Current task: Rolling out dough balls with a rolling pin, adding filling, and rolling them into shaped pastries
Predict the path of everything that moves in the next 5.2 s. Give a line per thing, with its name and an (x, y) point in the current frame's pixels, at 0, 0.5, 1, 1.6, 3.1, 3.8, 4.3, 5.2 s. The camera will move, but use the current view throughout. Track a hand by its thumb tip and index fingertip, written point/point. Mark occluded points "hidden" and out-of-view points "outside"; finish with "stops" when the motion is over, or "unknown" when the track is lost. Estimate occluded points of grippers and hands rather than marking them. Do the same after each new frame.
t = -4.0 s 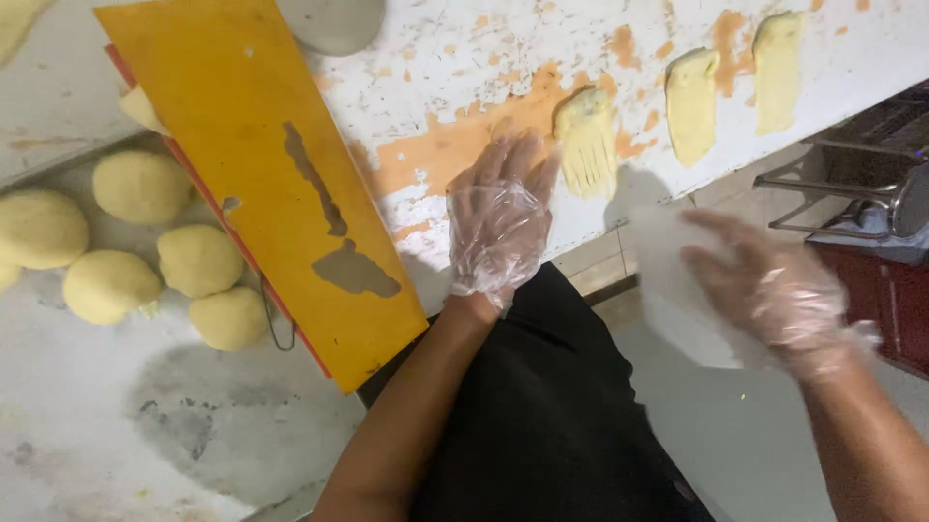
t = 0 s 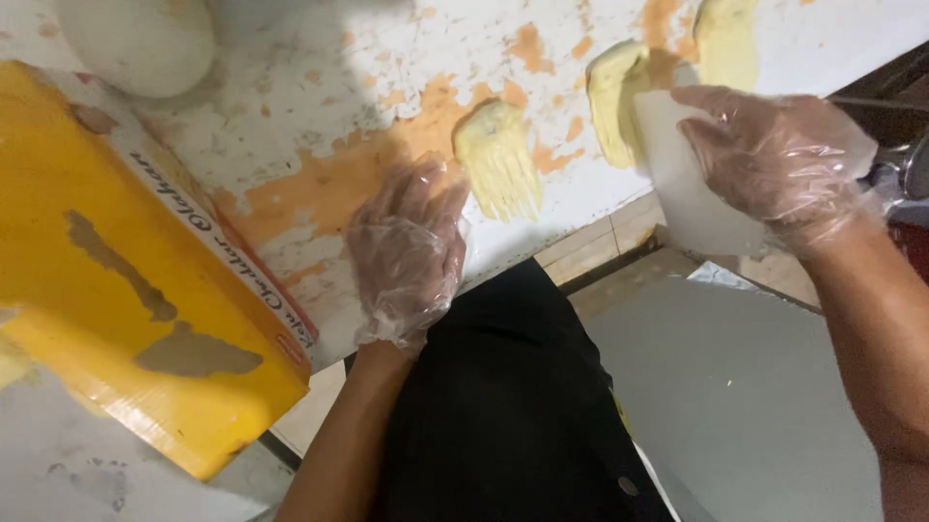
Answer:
white plastic dough scraper: (701, 174) (728, 188) (723, 224) (799, 133) (820, 121) (800, 123) (838, 206) (791, 206)
left hand: (456, 230)/(465, 178) (460, 232)/(468, 184) (459, 227)/(467, 179) (477, 221)/(479, 180) (468, 230)/(480, 183) (480, 227)/(486, 185) (482, 227)/(488, 182) (472, 230)/(478, 183)
right hand: (689, 121)/(682, 90) (716, 129)/(708, 98) (719, 164)/(737, 162) (788, 69)/(777, 51) (814, 49)/(830, 84) (802, 55)/(792, 56) (806, 152)/(783, 134) (795, 127)/(772, 97)

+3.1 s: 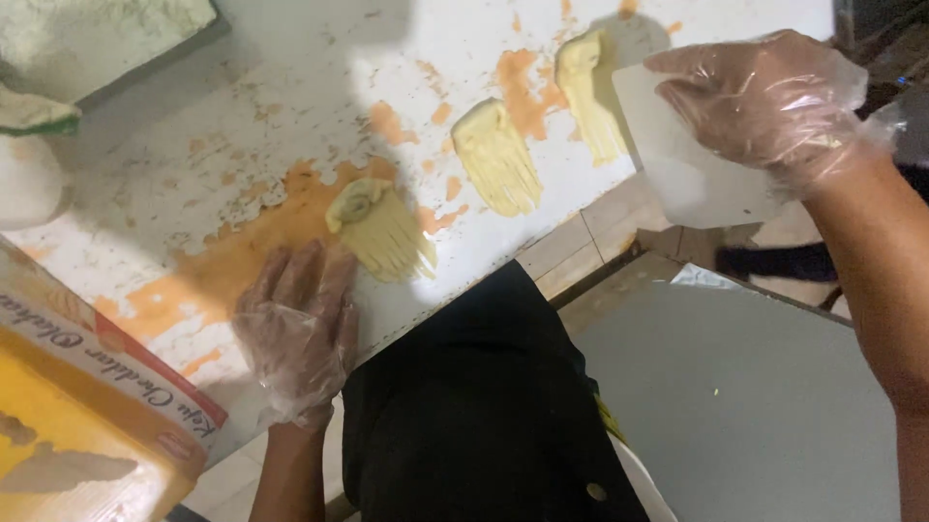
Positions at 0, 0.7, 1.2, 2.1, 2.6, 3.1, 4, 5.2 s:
white plastic dough scraper: (688, 151) (679, 150) (725, 230) (683, 234) (632, 93) outside hidden hidden
left hand: (347, 300)/(342, 257) (348, 300)/(343, 261) (349, 300)/(343, 259) (344, 302)/(338, 259) (294, 288)/(280, 248) (346, 228)/(320, 185) (326, 202)/(337, 190) (350, 275)/(316, 315)
right hand: (671, 82)/(699, 111) (670, 85)/(665, 85) (691, 177)/(671, 160) (678, 154)/(648, 128) outside/(749, 72) (442, 68)/(420, 25) (377, 183)/(399, 193) (407, 239)/(357, 195)

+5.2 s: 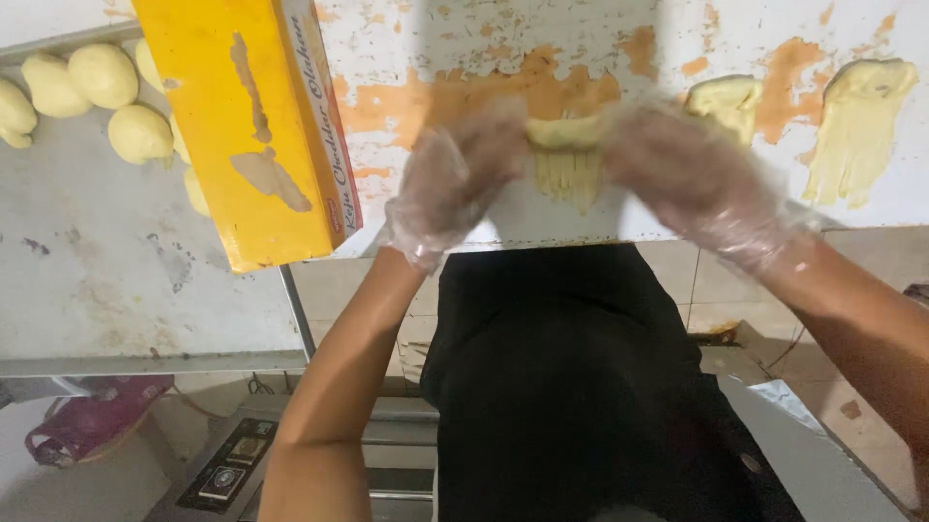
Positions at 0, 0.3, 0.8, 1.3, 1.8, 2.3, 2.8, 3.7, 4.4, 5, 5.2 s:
slit yellow pastry dough: (568, 148) (567, 156) (568, 163) (568, 166) (568, 191) (571, 198) (564, 204) (564, 219) outside outside outside
left hand: (529, 165)/(476, 187) (548, 131)/(563, 98) (534, 189)/(553, 172) (550, 171)/(536, 183) (540, 221)/(537, 189) (544, 227)/(537, 163) (546, 221)/(539, 158) (538, 224)/(542, 200) (886, 266)/(893, 184) outside outside
right hand: (584, 167)/(564, 109) (578, 140)/(584, 110) (617, 190)/(577, 169) (576, 147)/(565, 164) (606, 215)/(606, 190) (608, 227)/(612, 187) (588, 234)/(590, 180) (573, 233)/(578, 205) outside outside outside

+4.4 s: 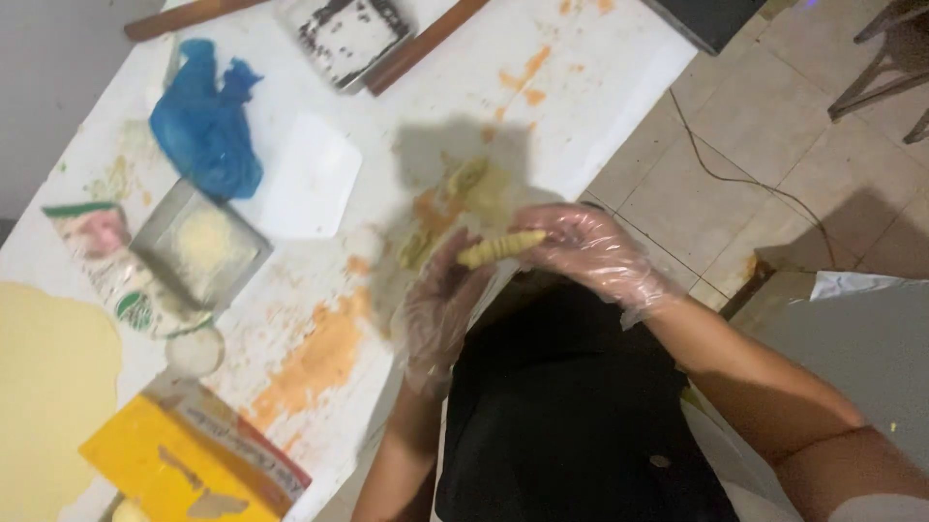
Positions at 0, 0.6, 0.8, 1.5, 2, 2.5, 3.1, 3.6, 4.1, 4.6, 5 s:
slit yellow pastry dough: (502, 248) outside outside outside outside outside outside outside outside hidden hidden
left hand: (494, 277)/(466, 238) outside outside outside outside outside outside outside outside (475, 215)/(493, 193) (357, 278)/(344, 263)
right hand: (519, 260)/(515, 218) outside outside outside outside outside outside outside outside (616, 92)/(589, 89) (404, 222)/(401, 221)

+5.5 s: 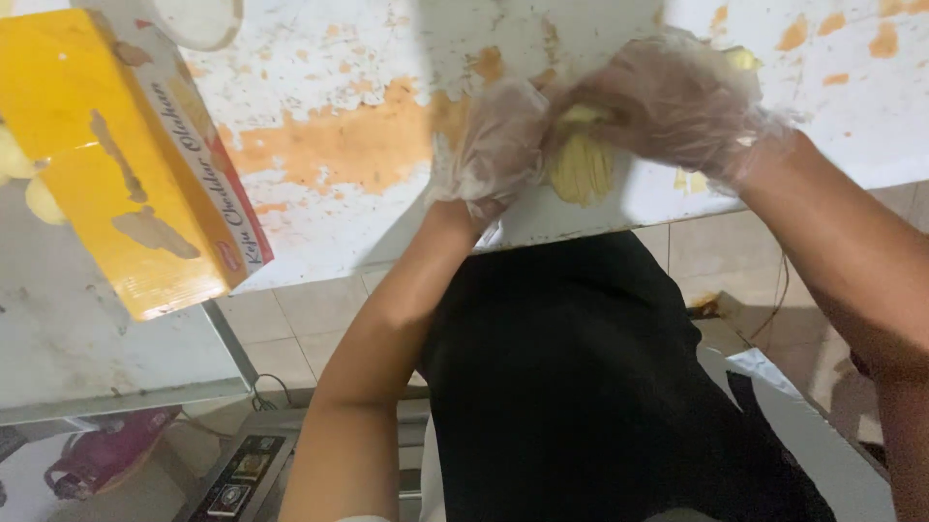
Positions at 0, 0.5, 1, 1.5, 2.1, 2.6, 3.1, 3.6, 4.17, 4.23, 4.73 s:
slit yellow pastry dough: (582, 152) (575, 150) (575, 146) (570, 160) (580, 175) (577, 164) (581, 179) (588, 184) (580, 206) (586, 198) (581, 206)
left hand: (545, 137)/(537, 105) (550, 118)/(554, 112) (554, 92)/(553, 137) (544, 156)/(519, 140) (581, 178)/(547, 185) (551, 135)/(554, 150) (559, 215)/(546, 172) (571, 210)/(547, 162) (586, 224)/(559, 201) (574, 212)/(563, 189) (565, 224)/(556, 197)
right hand: (585, 133)/(564, 117) (594, 116)/(593, 106) (595, 83)/(615, 108) (608, 147)/(603, 134) (572, 160)/(614, 160) (581, 140)/(614, 151) (626, 197)/(618, 189) (628, 198)/(637, 175) (600, 218)/(616, 179) (596, 198)/(608, 173) (609, 210)/(613, 191)

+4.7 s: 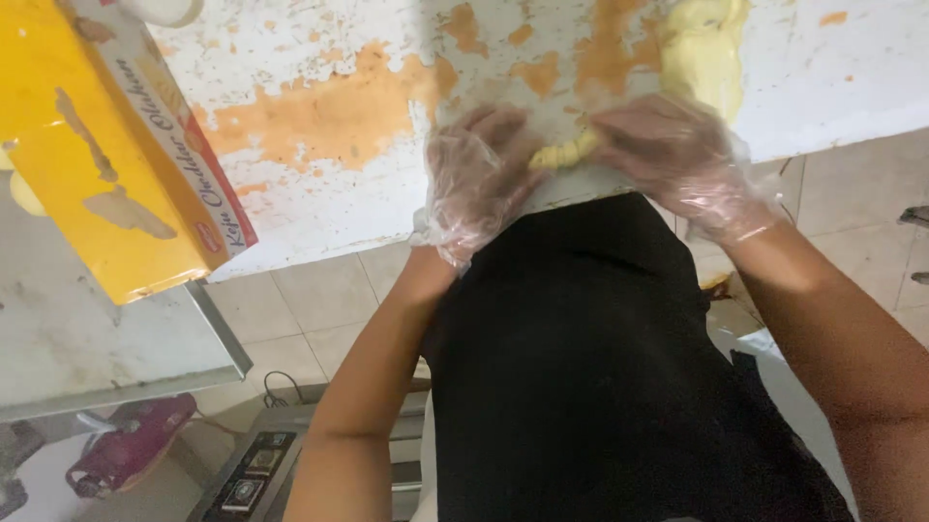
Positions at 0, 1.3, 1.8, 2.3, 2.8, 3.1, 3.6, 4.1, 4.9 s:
slit yellow pastry dough: (565, 151) (565, 159) (570, 164) (567, 166) (568, 168) (540, 169) (781, 131) outside outside
left hand: (548, 172)/(539, 144) (538, 171)/(526, 148) (533, 147)/(514, 170) (550, 181)/(549, 125) (576, 181)/(574, 144) (513, 184)/(523, 164) (793, 154)/(835, 112) outside outside
right hand: (597, 156)/(601, 135) (600, 181)/(602, 138) (601, 181)/(600, 143) (584, 167)/(593, 138) (596, 175)/(599, 141) (567, 168)/(575, 155) (757, 155)/(774, 108) outside outside

